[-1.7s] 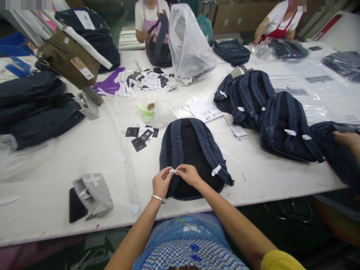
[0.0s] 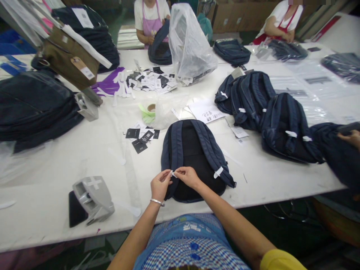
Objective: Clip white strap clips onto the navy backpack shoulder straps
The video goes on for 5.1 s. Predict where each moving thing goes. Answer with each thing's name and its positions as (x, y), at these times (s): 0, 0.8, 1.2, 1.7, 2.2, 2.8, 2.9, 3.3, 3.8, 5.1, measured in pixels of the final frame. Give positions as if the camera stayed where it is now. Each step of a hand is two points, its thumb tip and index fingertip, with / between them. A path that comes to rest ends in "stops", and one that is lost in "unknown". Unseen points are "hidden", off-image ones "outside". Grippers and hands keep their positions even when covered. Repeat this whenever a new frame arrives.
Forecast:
left hand: (172, 173)/(170, 171) (169, 174)/(167, 168) (163, 173)/(167, 169) (172, 169)/(174, 170) (173, 165)/(168, 163) (172, 172)/(170, 169) (172, 173)/(170, 170) (172, 173)/(171, 172) (174, 175)/(173, 173) unknown
right hand: (175, 173)/(174, 175) (176, 172)/(175, 174) (186, 178)/(185, 175) (189, 173)/(189, 174) (188, 171)/(188, 171) (185, 182)/(182, 173) (183, 180)/(180, 174) (177, 172)/(175, 173) (176, 172)/(175, 174) (174, 176)/(175, 175)

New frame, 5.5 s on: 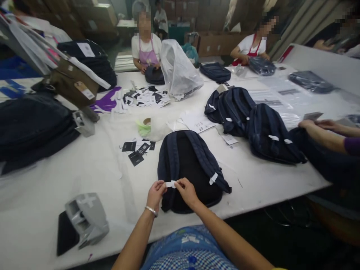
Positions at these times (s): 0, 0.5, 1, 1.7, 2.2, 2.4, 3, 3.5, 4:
left hand: (166, 183)/(164, 181) (173, 185)/(173, 182) (174, 184)/(174, 182) (176, 183)/(180, 180) (176, 184)/(174, 182) (175, 183)/(174, 183) (173, 182)/(171, 184) (173, 191)/(172, 188) (178, 189)/(176, 177)
right hand: (176, 183)/(175, 186) (175, 183)/(174, 184) (179, 190)/(180, 185) (180, 189)/(180, 184) (178, 189)/(179, 185) (178, 189)/(179, 186) (179, 181)/(178, 184) (176, 192)/(175, 187) (188, 202)/(183, 190)

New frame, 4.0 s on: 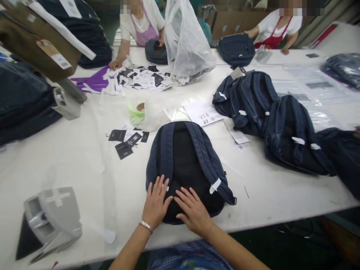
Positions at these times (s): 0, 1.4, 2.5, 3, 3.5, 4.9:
navy backpack: (184, 169) (189, 187) (186, 198) stops
white strap clip: hidden hidden (158, 208) (158, 209) (153, 211) (148, 208)
left hand: (168, 195)/(167, 180) (183, 222)/(180, 214) (164, 243)/(147, 223) (163, 241)/(139, 231) (154, 245)/(139, 228) (137, 236)/(148, 228)
right hand: (179, 215)/(174, 198) (190, 243)/(185, 230) (169, 237)/(164, 226) (169, 238)/(170, 223) (167, 237)/(166, 222) (164, 234)/(158, 220)

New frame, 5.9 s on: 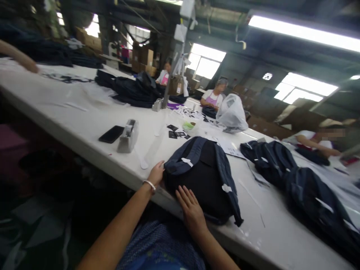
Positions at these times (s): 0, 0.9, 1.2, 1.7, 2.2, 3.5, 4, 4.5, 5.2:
navy backpack: (201, 178) (208, 176) (210, 177) (207, 175) (204, 174) (209, 177) (214, 175) (218, 175) (216, 180)
white strap clip: (187, 161) (197, 167) (198, 168) (195, 166) (193, 166) (199, 169) (203, 170) (206, 172) (206, 171)
left hand: (166, 167)/(165, 161) (218, 193)/(219, 185) (220, 192)/(219, 184) (218, 196)/(220, 188) (209, 200)/(224, 195) (232, 204)/(228, 197) (227, 205)/(229, 198) (235, 201)/(230, 198) (232, 209)/(233, 202)

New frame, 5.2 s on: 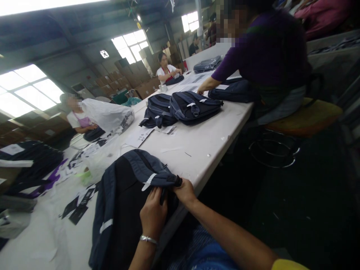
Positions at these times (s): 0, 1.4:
left hand: (164, 194)/(162, 185) (169, 229)/(176, 214)
right hand: (169, 184)/(168, 183) (188, 183)/(184, 180)

